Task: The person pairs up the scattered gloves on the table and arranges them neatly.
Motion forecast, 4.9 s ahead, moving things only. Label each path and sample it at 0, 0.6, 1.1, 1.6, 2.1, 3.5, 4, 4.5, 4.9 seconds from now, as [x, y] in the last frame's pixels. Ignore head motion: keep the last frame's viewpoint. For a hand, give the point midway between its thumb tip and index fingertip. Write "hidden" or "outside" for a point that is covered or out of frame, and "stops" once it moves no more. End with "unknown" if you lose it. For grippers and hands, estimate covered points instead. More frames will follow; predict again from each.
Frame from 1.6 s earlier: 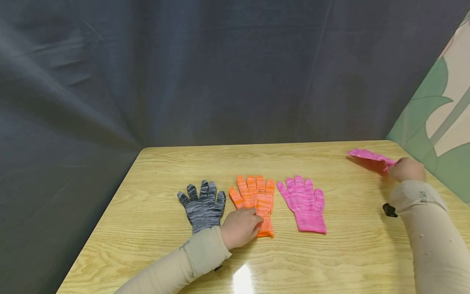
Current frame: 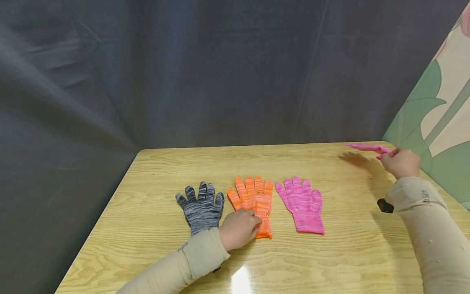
pink knit glove: [371, 149] [370, 149] [369, 148] [368, 149] [367, 151] [357, 151] [354, 152] [351, 153] [348, 154]
right hand: [392, 159] [392, 159] [390, 159] [388, 158] [385, 158] [375, 157] [371, 157] [368, 157] [366, 158]

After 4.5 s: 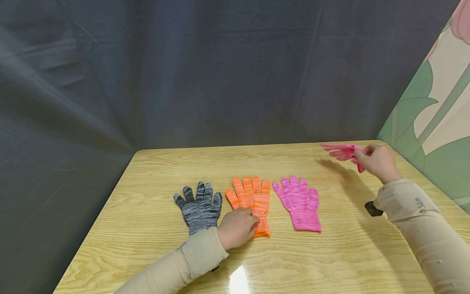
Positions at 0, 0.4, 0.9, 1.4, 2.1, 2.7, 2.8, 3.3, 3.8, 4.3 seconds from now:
pink knit glove: [347, 152] [344, 153] [340, 154] [336, 155] [330, 155] [327, 157] [325, 157] [320, 160] [316, 162] [312, 164]
right hand: [363, 156] [361, 157] [357, 158] [354, 159] [348, 159] [345, 161] [344, 162] [338, 163] [335, 166] [332, 168]

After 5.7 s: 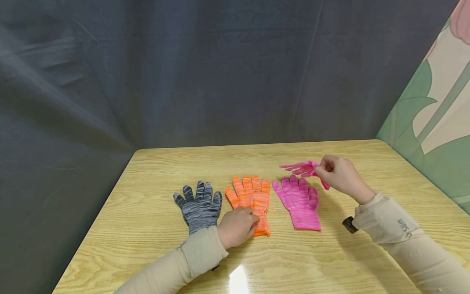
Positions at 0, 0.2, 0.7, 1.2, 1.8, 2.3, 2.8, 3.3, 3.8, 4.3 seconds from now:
pink knit glove: [307, 168] [307, 168] [305, 171] [302, 180] [299, 185] [297, 187] [297, 193] [296, 195] stops
right hand: [326, 172] [326, 172] [323, 176] [320, 183] [317, 190] [315, 199] [312, 207] [310, 211] [308, 215] [304, 218]

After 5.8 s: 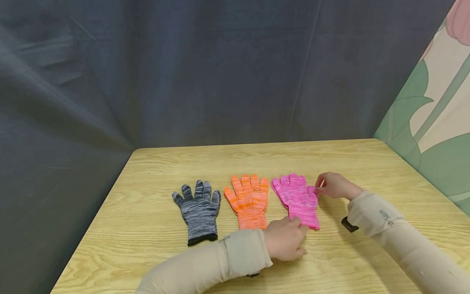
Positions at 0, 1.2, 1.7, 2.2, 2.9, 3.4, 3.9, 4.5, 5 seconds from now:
right hand: [322, 191] [318, 186] [317, 188] [313, 181] [295, 173] [292, 175] [281, 179] [277, 182] [280, 180]

